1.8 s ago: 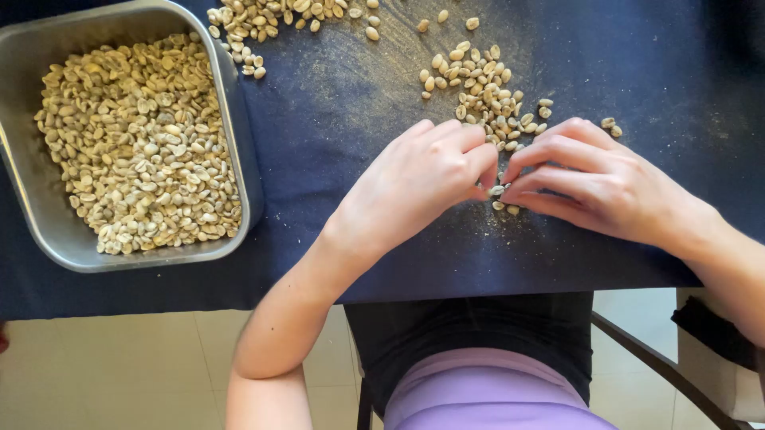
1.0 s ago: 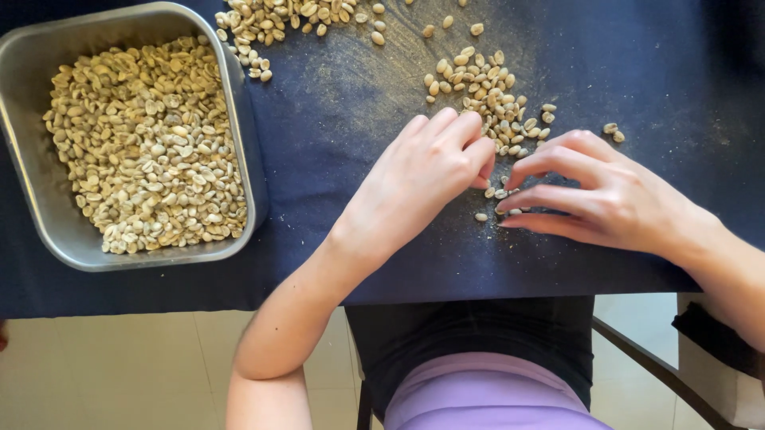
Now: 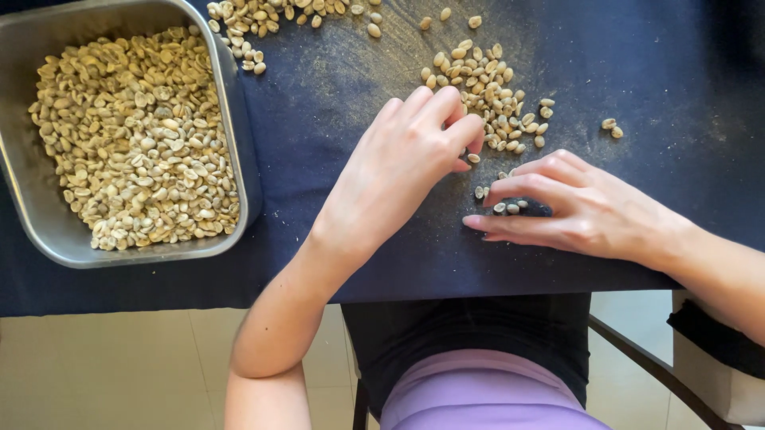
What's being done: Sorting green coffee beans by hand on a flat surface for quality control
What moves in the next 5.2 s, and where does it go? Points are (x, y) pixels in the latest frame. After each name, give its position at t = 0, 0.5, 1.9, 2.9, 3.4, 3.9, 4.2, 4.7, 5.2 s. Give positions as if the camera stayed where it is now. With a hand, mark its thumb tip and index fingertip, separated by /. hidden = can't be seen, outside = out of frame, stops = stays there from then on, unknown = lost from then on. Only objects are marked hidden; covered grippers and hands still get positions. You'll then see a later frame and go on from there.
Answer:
left hand: (459, 165)/(465, 149) (487, 181)/(475, 177) (464, 126)/(472, 122) (501, 165)/(483, 151) (491, 140)/(474, 124) (460, 158)/(438, 116) (469, 156)/(446, 112) (510, 140)/(521, 138) (517, 130)/(513, 131)
right hand: (497, 237)/(469, 220) (504, 230)/(500, 209) (527, 176)/(515, 156) (520, 181)/(520, 163) (527, 162)/(519, 163) (657, 67)/(663, 80) (629, 113)/(623, 114) (556, 147)/(552, 138) (551, 146)/(551, 147)

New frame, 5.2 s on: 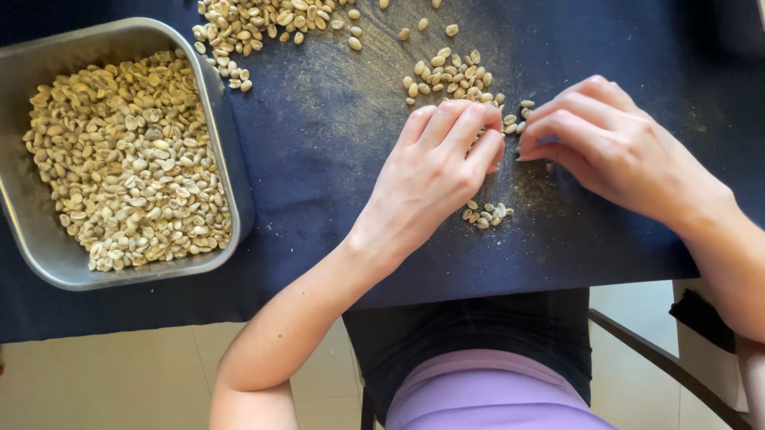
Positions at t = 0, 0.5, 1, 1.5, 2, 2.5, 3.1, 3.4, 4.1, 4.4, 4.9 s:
left hand: (495, 134)/(492, 135) (481, 135)/(473, 143) (470, 140)/(478, 136) (473, 140)/(477, 145) (473, 145)/(474, 143) (474, 139)/(470, 144) (470, 139)/(456, 149) (472, 138)/(455, 150) (458, 166)/(461, 161) (478, 209)/(472, 212) (469, 148)/(468, 139)
right hand: (531, 148)/(531, 148) (531, 134)/(527, 123) (529, 150)/(527, 148) (534, 144)/(534, 130) (515, 173)/(502, 163) (521, 163)/(508, 153) (508, 185)/(487, 162) (505, 190)/(500, 162) (520, 176)/(508, 157) (523, 199)/(495, 194) (525, 153)/(507, 147)

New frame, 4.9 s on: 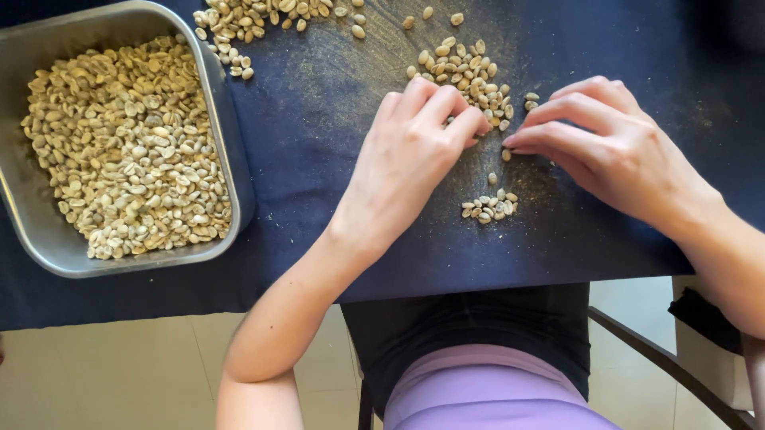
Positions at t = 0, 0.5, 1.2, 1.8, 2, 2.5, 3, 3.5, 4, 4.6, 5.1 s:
left hand: (473, 139)/(472, 130) (470, 136)/(470, 132) (469, 139)/(474, 134) (465, 132)/(471, 129) (470, 130)/(466, 131) (456, 173)/(462, 152) (461, 155)/(460, 149) (459, 140)/(463, 138) (501, 162)/(488, 149) (476, 143)/(472, 131) (453, 167)/(448, 160)
right hand: (530, 145)/(512, 140) (527, 135)/(509, 123) (523, 155)/(512, 141) (520, 156)/(492, 143) (516, 160)/(495, 155) (505, 165)/(504, 152) (510, 173)/(504, 161) (508, 165)/(502, 152) (509, 166)/(516, 150) (587, 116)/(593, 113) (524, 168)/(499, 154)

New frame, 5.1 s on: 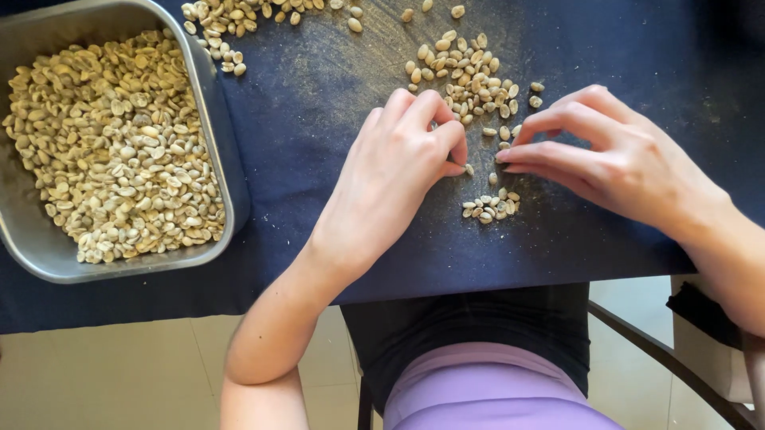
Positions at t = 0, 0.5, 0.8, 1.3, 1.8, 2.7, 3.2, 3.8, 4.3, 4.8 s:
pale green coffee bean: (469, 170) (473, 168) (477, 170) (487, 168) hidden hidden hidden hidden hidden hidden
left hand: (454, 166)/(449, 159) (465, 168)/(455, 155) (469, 177)/(457, 162) (480, 158)/(471, 153) (465, 143)/(472, 138) (465, 125)/(479, 120) (461, 116)/(474, 119) (466, 118)/(474, 121) (478, 138)/(469, 129) (520, 150)/(499, 144)
right hand: (527, 167)/(502, 154) (523, 173)/(516, 163) (524, 167)/(518, 158) (523, 171)/(505, 161) (507, 182)/(500, 172) (514, 145)/(511, 137) (532, 129)/(516, 128) (523, 137)/(514, 132) (521, 141)/(516, 134) (536, 158)/(531, 145)

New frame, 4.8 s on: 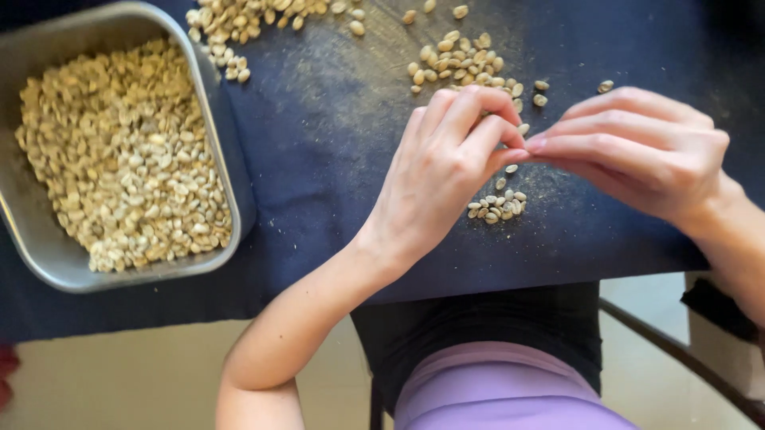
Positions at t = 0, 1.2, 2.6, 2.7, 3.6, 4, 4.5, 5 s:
pale green coffee bean: hidden (526, 132) (533, 138) (531, 140) (520, 154) (525, 168) (525, 168) hidden
left hand: (525, 149)/(504, 143) (482, 131)/(490, 137) (481, 135)/(503, 126) (479, 134)/(500, 127) (472, 129)/(495, 122) (472, 128)/(492, 122) (484, 159)/(495, 147) (492, 194)/(489, 189)
right hand: (542, 157)/(536, 143) (537, 128)/(534, 124) (556, 142)/(542, 124) (544, 151)/(531, 136) (546, 148)/(524, 143) (552, 157)/(533, 155) (539, 152)/(522, 145) (547, 172)/(522, 165)

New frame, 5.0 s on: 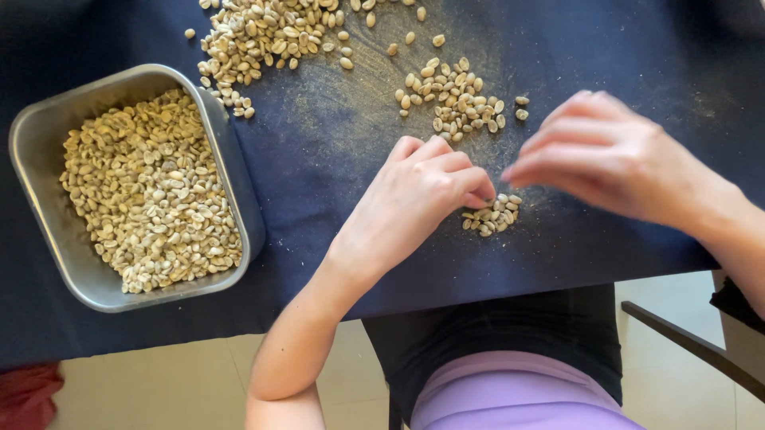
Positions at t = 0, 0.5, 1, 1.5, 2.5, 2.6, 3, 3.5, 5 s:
left hand: (485, 206)/(482, 201) (469, 144)/(498, 116) (477, 147)/(501, 129) (479, 152)/(504, 131) (494, 192)/(477, 177) (479, 157)/(467, 145) (458, 115)/(454, 123) (461, 121)/(460, 129) (457, 107)/(461, 104)
right hand: (533, 183)/(510, 177) (527, 122)/(519, 115) (535, 97)/(526, 94) (538, 118)/(520, 114) (514, 196)/(499, 183) (505, 157)/(494, 144) (504, 140)/(485, 117) (508, 139)/(496, 131) (512, 139)/(483, 133)

